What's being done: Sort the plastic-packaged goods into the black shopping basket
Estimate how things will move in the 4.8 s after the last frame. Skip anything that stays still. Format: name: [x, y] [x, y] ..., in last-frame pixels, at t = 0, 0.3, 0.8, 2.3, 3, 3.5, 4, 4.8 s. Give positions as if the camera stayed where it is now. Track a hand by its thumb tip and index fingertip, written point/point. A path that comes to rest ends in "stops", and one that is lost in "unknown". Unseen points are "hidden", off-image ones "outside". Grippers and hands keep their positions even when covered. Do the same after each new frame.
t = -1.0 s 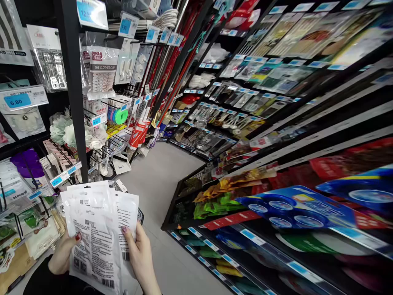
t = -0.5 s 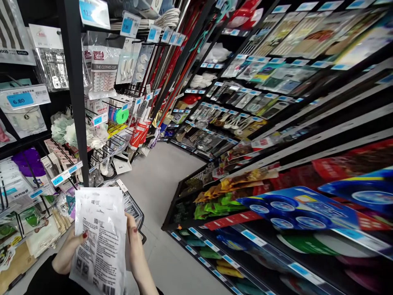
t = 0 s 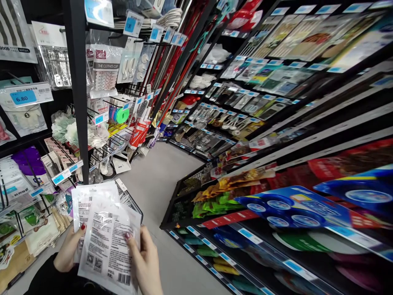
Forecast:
stack of white plastic packets: [89, 215] [89, 221] [97, 237] [87, 233] [95, 242] [107, 246] stops
white plastic packet: [112, 242] [137, 233] [154, 231] [125, 243] [167, 235] [132, 236] [154, 238] [189, 241]
left hand: [85, 220]/[84, 213] [82, 218]/[81, 213] [78, 224]/[82, 218] [91, 230]/[94, 227] [81, 230]/[83, 229] [92, 235]/[93, 233] [94, 236]/[96, 236] [96, 238]/[97, 230]
right hand: [128, 230]/[126, 229] [152, 220]/[152, 213] [167, 220]/[168, 221] [141, 239]/[134, 228] [184, 236]/[182, 230] [132, 233]/[128, 226] [127, 243]/[129, 233] [210, 245]/[206, 246]

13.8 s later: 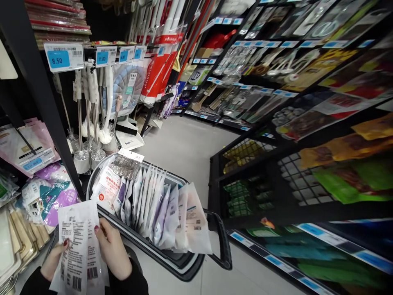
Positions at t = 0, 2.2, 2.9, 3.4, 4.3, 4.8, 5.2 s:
stack of white plastic packets: [80, 248] [69, 248] [103, 253] [72, 251] [67, 243] [68, 242] [70, 244]
left hand: [72, 242]/[72, 236] [68, 243]/[71, 235] [92, 239]/[93, 231] [67, 242]/[65, 228] [61, 236]/[59, 228] [63, 235]/[60, 227] [65, 236]/[62, 229]
right hand: [96, 227]/[91, 227] [92, 196]/[93, 193] [122, 243]/[115, 236] [123, 186]/[128, 177] unknown

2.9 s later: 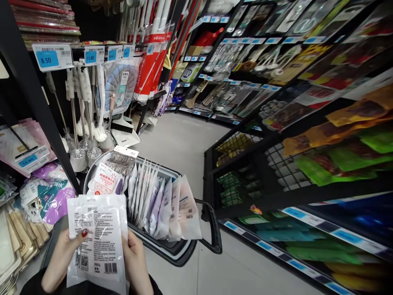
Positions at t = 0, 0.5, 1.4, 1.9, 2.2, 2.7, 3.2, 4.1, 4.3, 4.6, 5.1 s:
stack of white plastic packets: [98, 242] [69, 244] [65, 237] [66, 237] [68, 238] [82, 232] [93, 219] [108, 182] [108, 177] [104, 182] [107, 181]
left hand: [87, 229]/[90, 223] [64, 234]/[62, 223] [58, 230]/[57, 224] [61, 229]/[58, 223] [62, 230]/[60, 225] [72, 222]/[73, 218] [87, 234]/[89, 229] [109, 184]/[97, 171] [114, 187]/[110, 175] [122, 191]/[116, 179] [113, 189]/[97, 180]
right hand: [116, 231]/[110, 226] [117, 180]/[122, 171] unknown

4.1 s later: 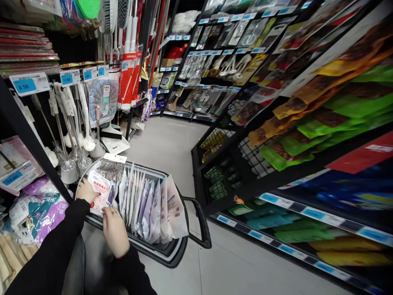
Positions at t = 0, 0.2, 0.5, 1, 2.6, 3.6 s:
left hand: [100, 193]/[88, 181] [104, 195]/[100, 184] [113, 199]/[107, 188] [103, 197]/[88, 190] [104, 185]/[102, 182] unknown
right hand: [108, 215]/[102, 211] [107, 207]/[108, 198] [115, 213]/[114, 205] [100, 211]/[105, 202] [104, 214]/[112, 208] [109, 210]/[109, 203]

